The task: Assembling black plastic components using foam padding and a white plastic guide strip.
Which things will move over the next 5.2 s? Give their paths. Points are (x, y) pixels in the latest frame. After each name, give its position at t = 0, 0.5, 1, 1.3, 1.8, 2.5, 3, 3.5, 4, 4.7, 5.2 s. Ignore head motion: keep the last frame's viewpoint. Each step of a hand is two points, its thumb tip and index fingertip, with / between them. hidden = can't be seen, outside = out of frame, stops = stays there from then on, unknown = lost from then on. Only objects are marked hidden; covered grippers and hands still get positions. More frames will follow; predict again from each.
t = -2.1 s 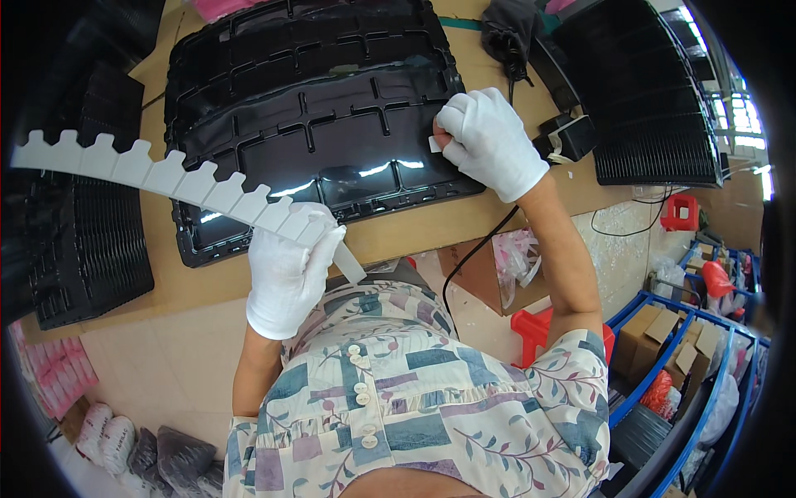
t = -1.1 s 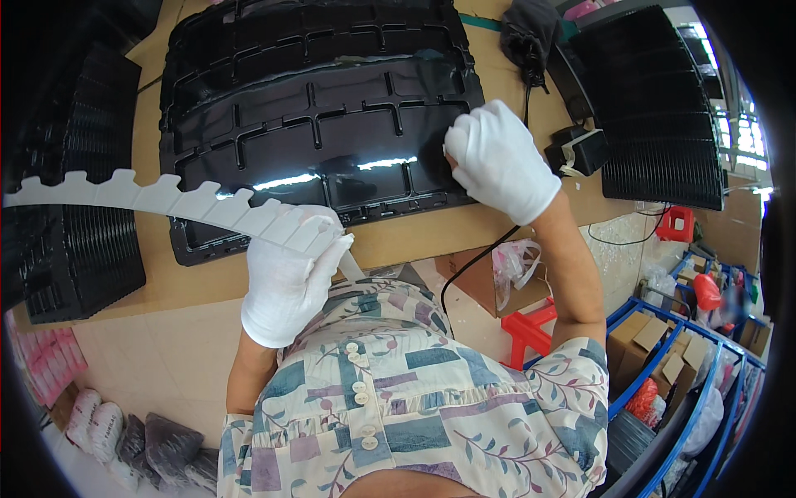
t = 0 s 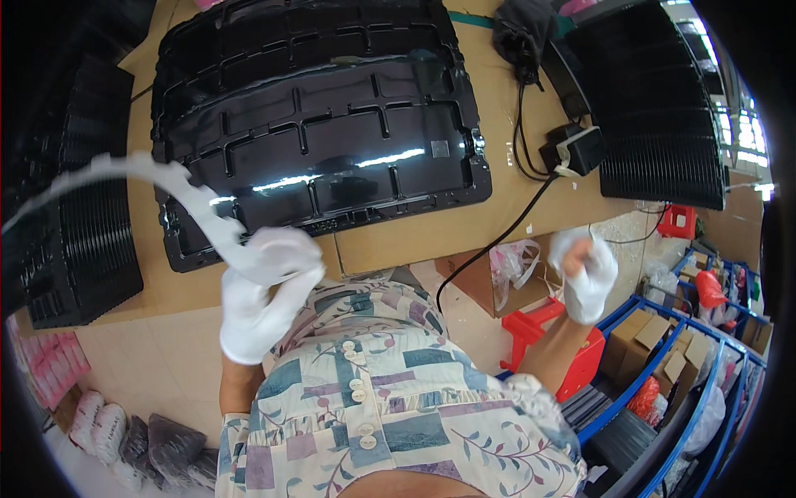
white notched strip of adhesive tabs: (162, 174) (68, 258) stops
pink foam sheet with cross cutouts: hidden hidden hidden hidden outside outside (295, 56) (309, 91) (311, 92) (298, 98) (298, 101)
left hand: (313, 274)/(313, 266) (159, 360)/(114, 369) (311, 188)/(313, 151) outside outside outside (179, 144)/(175, 139) (197, 196)/(174, 168) (192, 192)/(171, 165) (199, 195)/(179, 172) (195, 191)/(176, 170)
right hand: (563, 258)/(568, 254) (511, 69)/(509, 53) outside outside outside outside (469, 80)/(471, 86) (469, 143)/(485, 150) (471, 150)/(487, 164) (479, 155)/(492, 163) (479, 156)/(489, 165)

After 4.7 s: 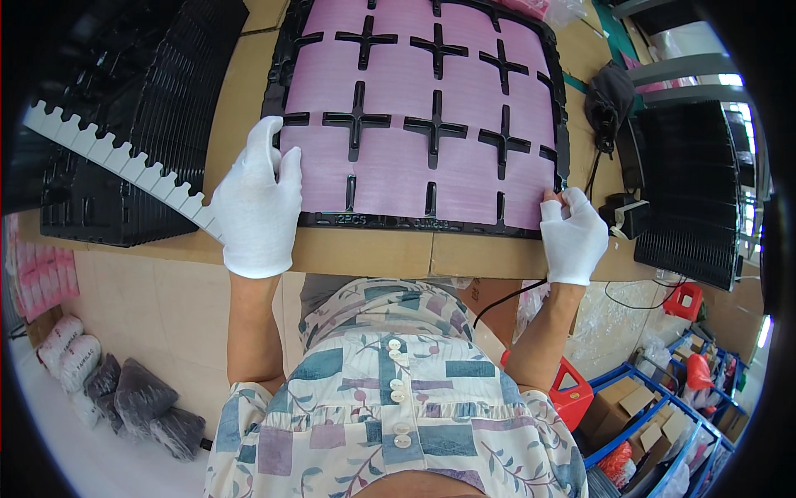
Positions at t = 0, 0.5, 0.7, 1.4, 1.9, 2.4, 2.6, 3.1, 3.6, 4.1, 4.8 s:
pink foam sheet with cross cutouts: (420, 100) (421, 102) (424, 102) (431, 98) (431, 100) (432, 98) (431, 99) (431, 99) (430, 100) (430, 101) (434, 89)
left hand: (291, 156)/(278, 127) (288, 151)/(276, 124) (287, 152)/(277, 125) (276, 151)/(268, 127) (277, 147)/(268, 127) (276, 149)/(267, 128) (276, 149)/(268, 128) (274, 144)/(266, 121) (275, 149)/(266, 127) (276, 148)/(271, 128) (354, 228)/(324, 154)
right hand: (549, 197)/(557, 205) (549, 197)/(555, 207) (548, 199)/(555, 210) (546, 192)/(549, 206) (543, 190)/(551, 201) (546, 191)/(550, 200) (546, 192)/(550, 199) (546, 192)/(551, 200) (547, 193)/(552, 201) (545, 192)/(553, 199) (511, 228)/(539, 179)

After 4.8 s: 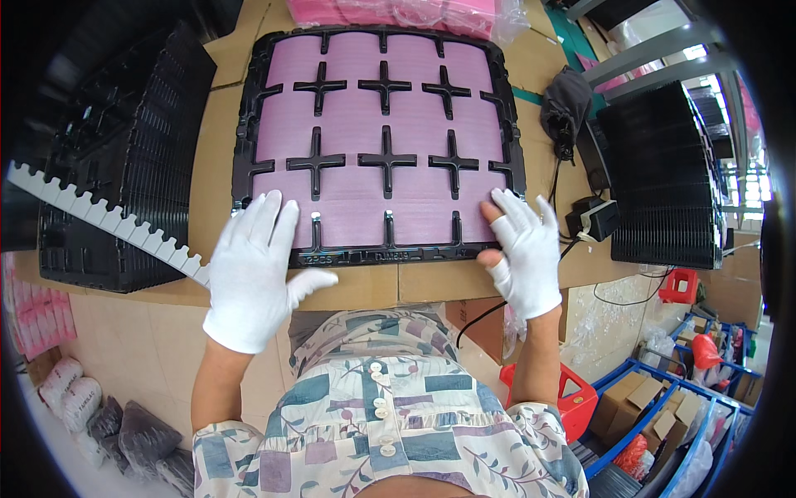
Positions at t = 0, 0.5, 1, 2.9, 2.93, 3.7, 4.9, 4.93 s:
white notched strip of adhesive tabs: (106, 218) (106, 218) (106, 218) (106, 218) (106, 218) (106, 218) (162, 271) (160, 268)
pink foam sheet with cross cutouts: (383, 131) (384, 136) (385, 130) (700, 183) (702, 181) (717, 184) hidden hidden
black plastic tray: (384, 137) (384, 137) (384, 137) (693, 192) (696, 189) (714, 186) hidden hidden
left hand: (325, 267)/(290, 203) (347, 106)/(312, 63) (329, 91)/(288, 58) (633, 166)/(634, 153) (648, 163)/(646, 153) (271, 170)/(274, 142) (249, 299)/(239, 271) (254, 298)/(250, 271)
right hand: (472, 250)/(497, 199) (455, 90)/(474, 66) (464, 88)/(480, 65) (694, 276)/(711, 274) (694, 267)/(716, 265) (704, 231)/(711, 214) (208, 279)/(211, 267) (213, 279)/(215, 264)

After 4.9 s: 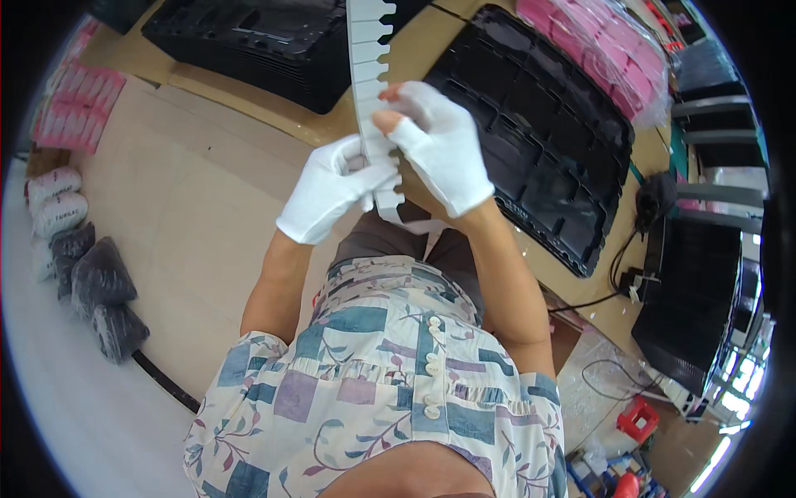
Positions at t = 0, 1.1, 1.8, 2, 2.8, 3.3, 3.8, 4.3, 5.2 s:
white notched strip of adhesive tabs: (369, 68) (352, 66) (346, 60) (374, 60) (364, 55) (366, 57) (366, 59) (379, 58) (443, 76)
small white adhesive tab: hidden hidden (442, 126) (442, 126) (445, 126) (444, 126) (443, 127) (483, 160) hidden
left hand: (393, 169)/(393, 148) (414, 148)/(414, 152) (411, 162)/(411, 151) (424, 156)/(426, 142) (421, 156)/(421, 144) (423, 156)/(423, 144) (423, 157)/(423, 145) (418, 156)/(422, 141) (466, 189)/(470, 184)
right hand: (376, 124)/(375, 118) (436, 198)/(436, 193) (452, 119)/(455, 119) (448, 116)/(459, 118) (455, 116)/(462, 116) (453, 124)/(464, 124) (459, 126)/(465, 125) (500, 155)/(504, 148) (476, 207)/(485, 195)

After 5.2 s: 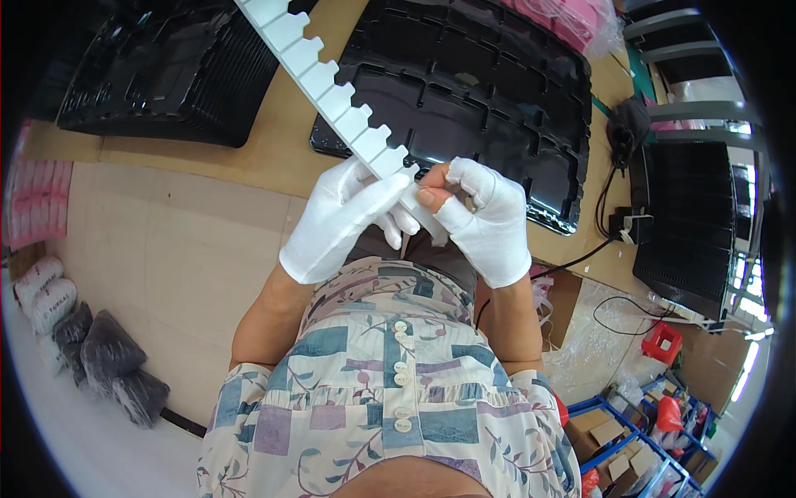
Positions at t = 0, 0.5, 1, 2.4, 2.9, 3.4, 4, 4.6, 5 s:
white notched strip of adhesive tabs: (313, 77) (352, 67) (224, 79) (257, 38) (255, 41) (260, 46) (255, 54) (259, 63) (252, 64)
left hand: (402, 183)/(407, 174) (406, 164)/(418, 174) (376, 129)/(398, 134) (377, 126)/(378, 137) (380, 130)/(379, 133) (378, 131)/(378, 134) (378, 132)/(377, 135) (373, 135)/(379, 143) (369, 134)/(377, 143)
right hand: (420, 196)/(427, 180) (436, 198)/(437, 193) (414, 169)/(417, 154) outside outside outside outside outside outside

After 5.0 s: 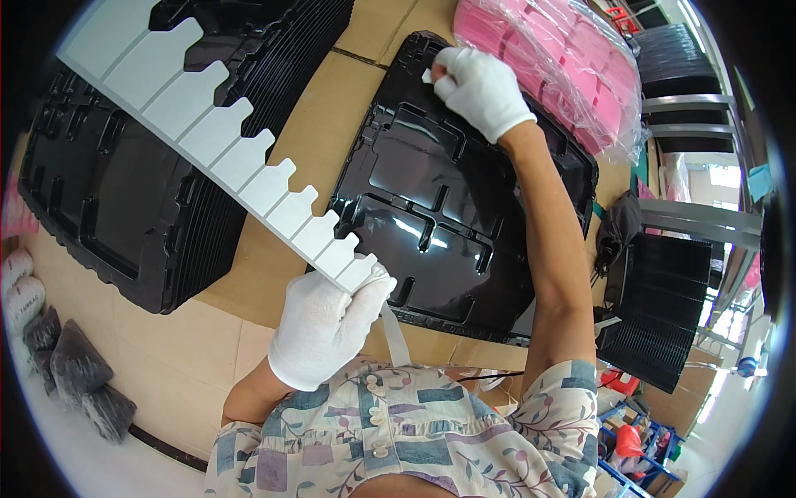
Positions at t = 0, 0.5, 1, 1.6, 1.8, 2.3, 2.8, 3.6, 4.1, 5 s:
white notched strip of adhesive tabs: (239, 162) (237, 151) (260, 140) (289, 182) (325, 254) (459, 282) (366, 177) (239, 238) (236, 213) (214, 276)
small white adhesive tab: (428, 76) (492, 100) (406, 119) hidden hidden hidden hidden hidden hidden hidden
left hand: (374, 284)/(379, 288) (374, 284)/(378, 293) (383, 280)/(380, 276) (368, 308)/(363, 270) (396, 338)/(403, 333) (470, 397)/(475, 351) (468, 294)/(468, 285) (451, 309)/(452, 309) (449, 304)/(452, 307) (431, 305)/(433, 313)
right hand: (445, 73)/(445, 72) (507, 99)/(499, 106) (415, 119)/(413, 109) (568, 391)/(569, 388) (543, 407)/(548, 399) (475, 373)/(477, 363) (490, 338)/(501, 344) (572, 168)/(572, 168) (563, 171)/(568, 166) (564, 180)/(570, 183)

